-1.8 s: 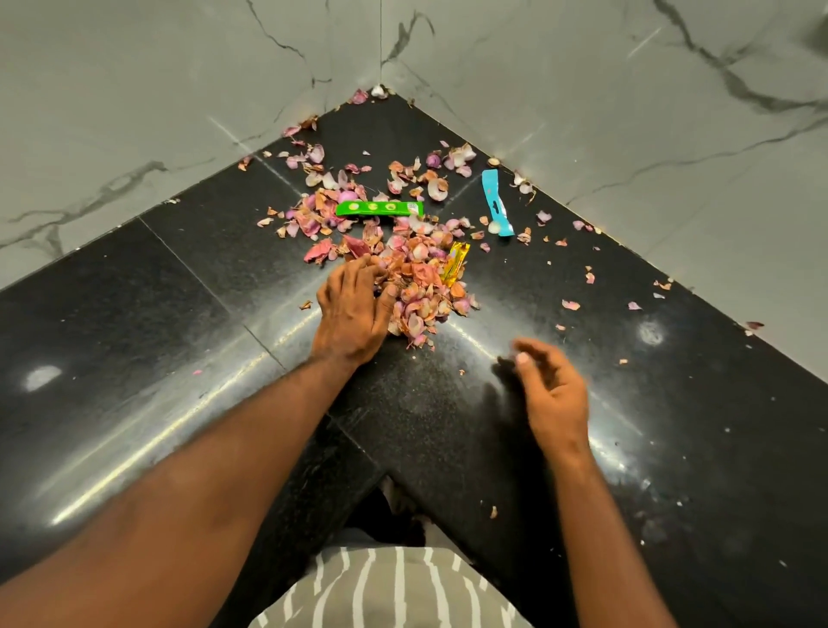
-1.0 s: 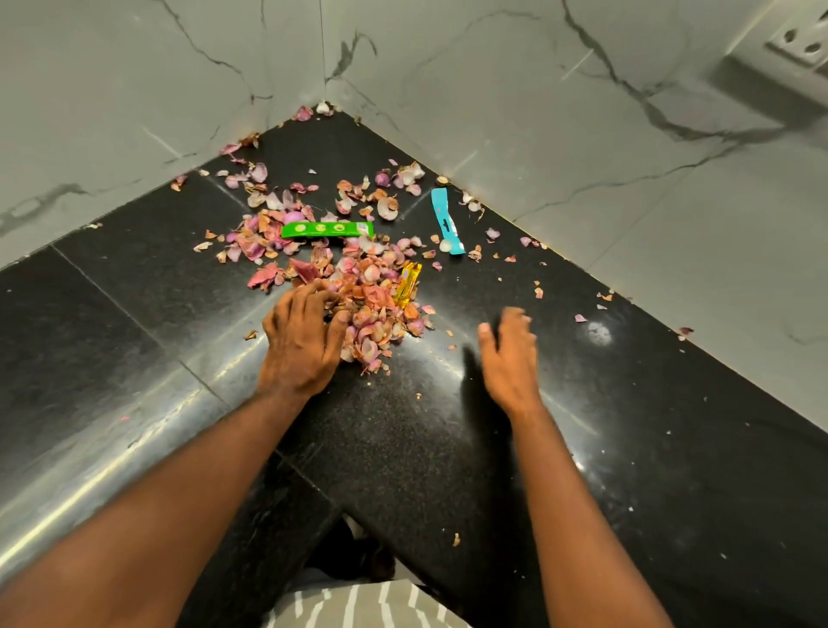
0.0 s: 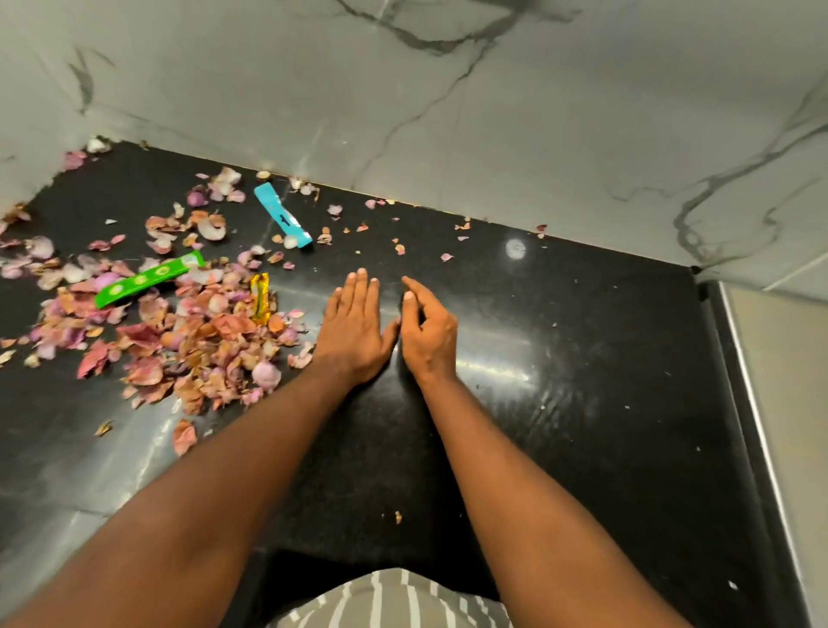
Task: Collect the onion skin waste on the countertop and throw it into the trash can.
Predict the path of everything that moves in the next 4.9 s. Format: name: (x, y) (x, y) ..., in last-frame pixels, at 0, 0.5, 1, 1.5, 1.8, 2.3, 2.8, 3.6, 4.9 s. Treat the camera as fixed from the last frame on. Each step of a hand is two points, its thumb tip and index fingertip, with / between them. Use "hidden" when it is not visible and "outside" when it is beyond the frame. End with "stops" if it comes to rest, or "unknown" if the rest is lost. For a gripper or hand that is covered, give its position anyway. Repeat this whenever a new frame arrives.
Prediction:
left hand: (395, 317)/(370, 281) (409, 321)/(378, 272) (411, 333)/(380, 276) (411, 336)/(379, 277) (411, 336)/(379, 277) (410, 338)/(379, 273) stops
right hand: (411, 297)/(407, 283) (499, 243)/(538, 239) (492, 236)/(538, 233) (473, 243)/(507, 231) (437, 218)/(433, 208) (418, 222)/(433, 211) (426, 226)/(453, 217) (402, 220)/(400, 213) (336, 200)/(334, 202)

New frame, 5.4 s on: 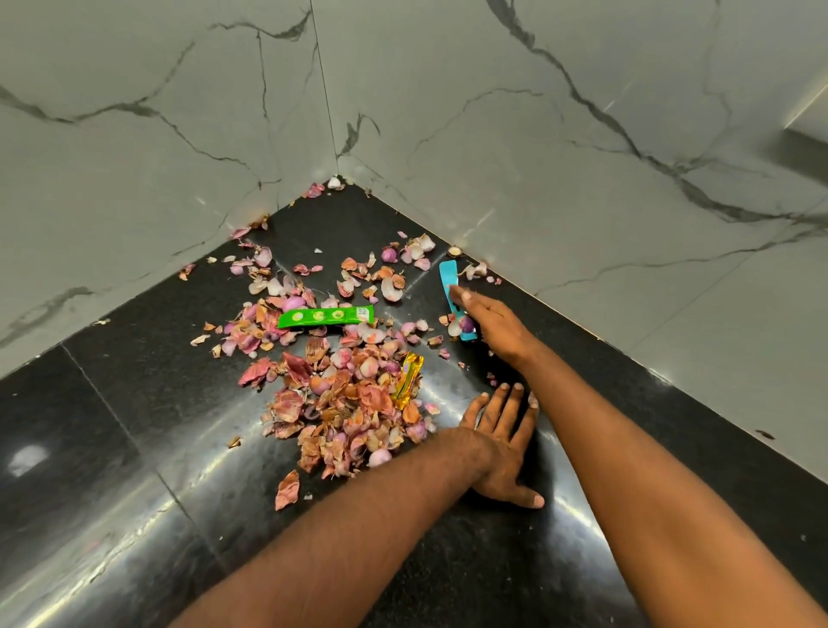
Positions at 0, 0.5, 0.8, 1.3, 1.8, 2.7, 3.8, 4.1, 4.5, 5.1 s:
pile of pink onion skins: (339, 388) (339, 388) (339, 388) (339, 388) (341, 388) (359, 390) (359, 390) (359, 390) (351, 394) (339, 395)
light blue wrapper strip: (454, 295) (446, 306) (433, 329) (433, 329) (426, 379) (415, 395) (415, 395) (415, 395) (410, 397) (403, 400)
left hand: (535, 500)/(532, 403) (532, 496)/(531, 398) (535, 497)/(531, 399) (535, 496)/(530, 402) (536, 498)/(527, 417) (355, 372)/(346, 328) (264, 387)/(254, 357) stops
right hand: (462, 296)/(449, 295) (453, 279)/(431, 282) (470, 279)/(468, 257) (468, 311)/(475, 291) (457, 346)/(438, 349) (530, 346)/(527, 335) (449, 386)/(450, 360) (435, 390)/(442, 363) (400, 376)/(410, 342) (402, 347)/(406, 325)

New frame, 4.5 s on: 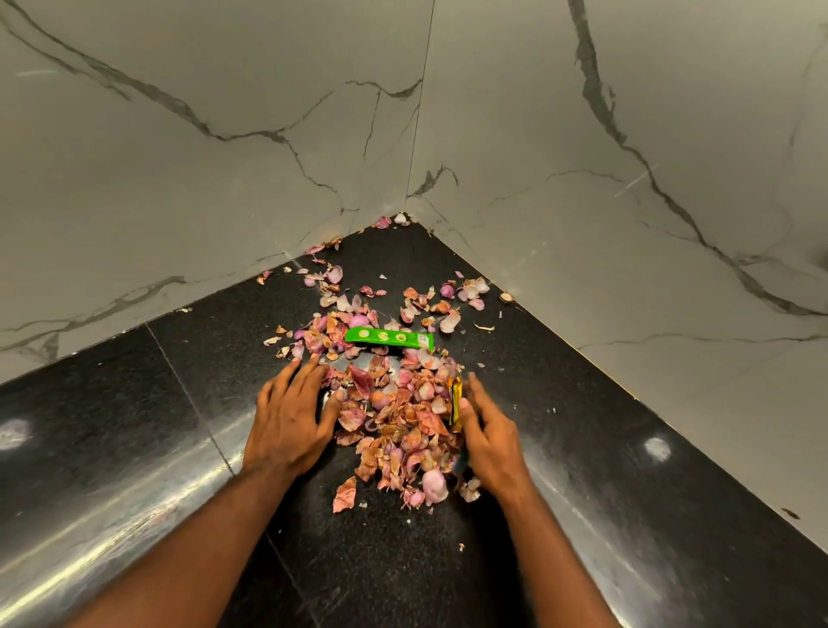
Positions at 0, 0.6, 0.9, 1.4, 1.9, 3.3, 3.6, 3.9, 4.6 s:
green wrapper: (389, 338) (389, 338) (389, 338) (389, 338) (419, 337) (437, 335) stops
left hand: (338, 393)/(323, 365) (337, 393)/(323, 364) (336, 390)/(324, 363) (301, 349)/(286, 329) (377, 369)/(381, 340) (337, 367)/(341, 348) (320, 371)/(348, 358) (324, 376)/(360, 370) (292, 311)/(298, 291)
right hand: (461, 403)/(469, 373) (465, 377)/(467, 357) (487, 359)/(506, 351) (495, 357)/(500, 350) (497, 356)/(501, 350) (500, 354)/(501, 354) (499, 354)/(502, 352) (497, 354)/(502, 350) (493, 351)/(500, 346)

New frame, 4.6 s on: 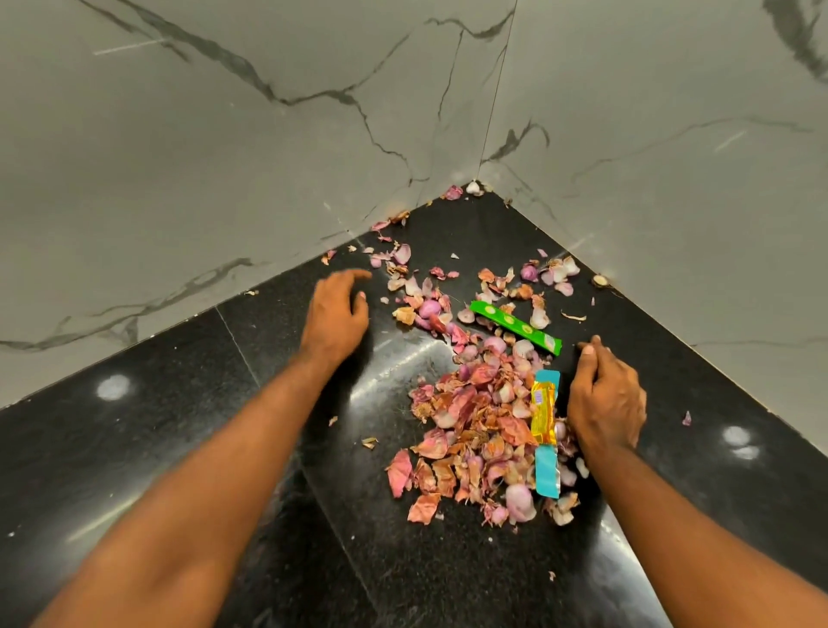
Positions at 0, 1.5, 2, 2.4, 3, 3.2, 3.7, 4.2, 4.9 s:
left hand: (360, 297)/(366, 275) (385, 225)/(390, 212) (404, 229)/(402, 210) (410, 230)/(409, 228) (413, 272)/(399, 259) (448, 318)/(438, 291) (509, 268)/(511, 252) (565, 289)/(535, 318) (571, 300)/(572, 293)
right hand: (592, 348)/(596, 341) (586, 348)/(581, 346) (587, 350)/(581, 347) (586, 350)/(580, 347) (589, 349)/(581, 347) (588, 349)/(584, 346) (590, 351)/(581, 349) stops

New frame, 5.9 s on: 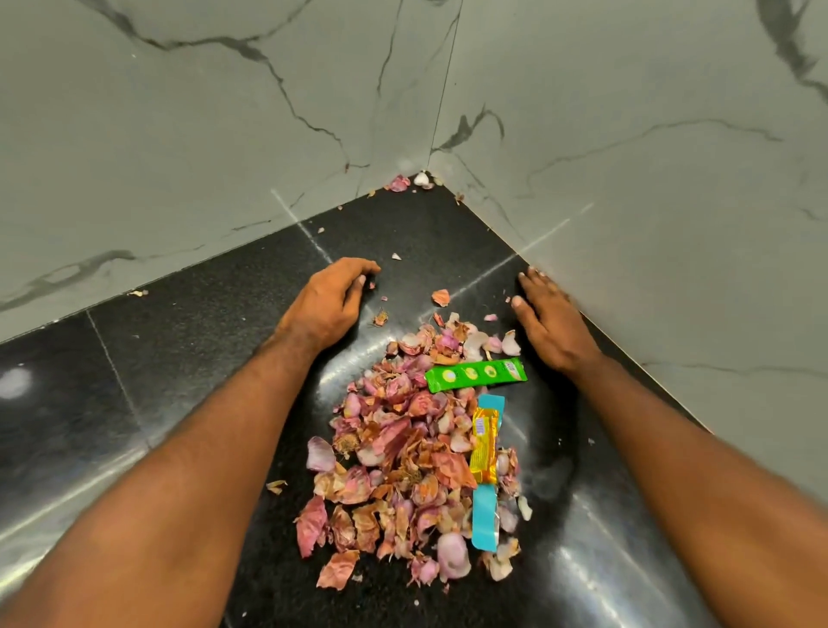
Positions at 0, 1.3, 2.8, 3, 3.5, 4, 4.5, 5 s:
pile of pink onion skins: (411, 447) (414, 462) (409, 463) (407, 462) (414, 480) (400, 547) (415, 544) (415, 548)
green wrapper: (476, 374) (447, 380) (446, 398) (443, 399) (445, 450) (428, 575) (431, 600) (433, 616)
light blue wrapper strip: (485, 483) (485, 497) (476, 527) (476, 527) (479, 544) outside outside outside
gold foil wrapper: (484, 444) (493, 457) (487, 492) (487, 492) (486, 490) outside outside outside
left hand: (357, 280)/(373, 268) (358, 279)/(375, 269) (382, 288)/(369, 251) (410, 324)/(414, 290) (400, 389)/(435, 394) (362, 460)/(393, 451) (354, 480)/(379, 445) (362, 493)/(379, 446)
right hand: (519, 297)/(521, 275) (479, 326)/(468, 313) (503, 347)/(485, 327) (501, 346)/(481, 330) (478, 362)/(453, 346) (487, 458)/(450, 439) outside outside

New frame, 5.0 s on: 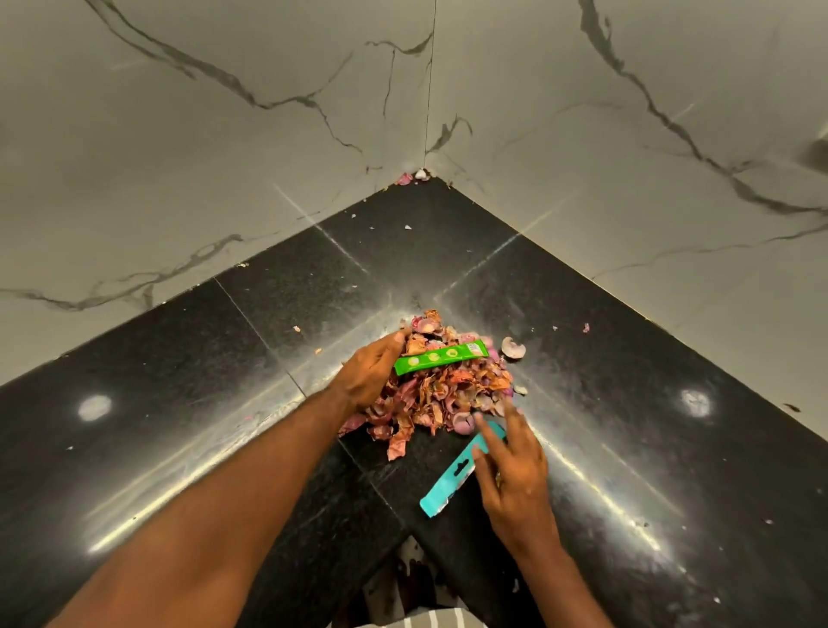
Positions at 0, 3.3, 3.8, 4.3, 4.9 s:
pile of pink onion skins: (437, 386) outside outside outside outside
green wrapper: (441, 356) outside outside outside outside
light blue wrapper strip: (461, 467) hidden outside outside outside
gold foil wrapper: (498, 480) hidden hidden outside hidden
left hand: (401, 336)/(409, 330) outside outside outside outside

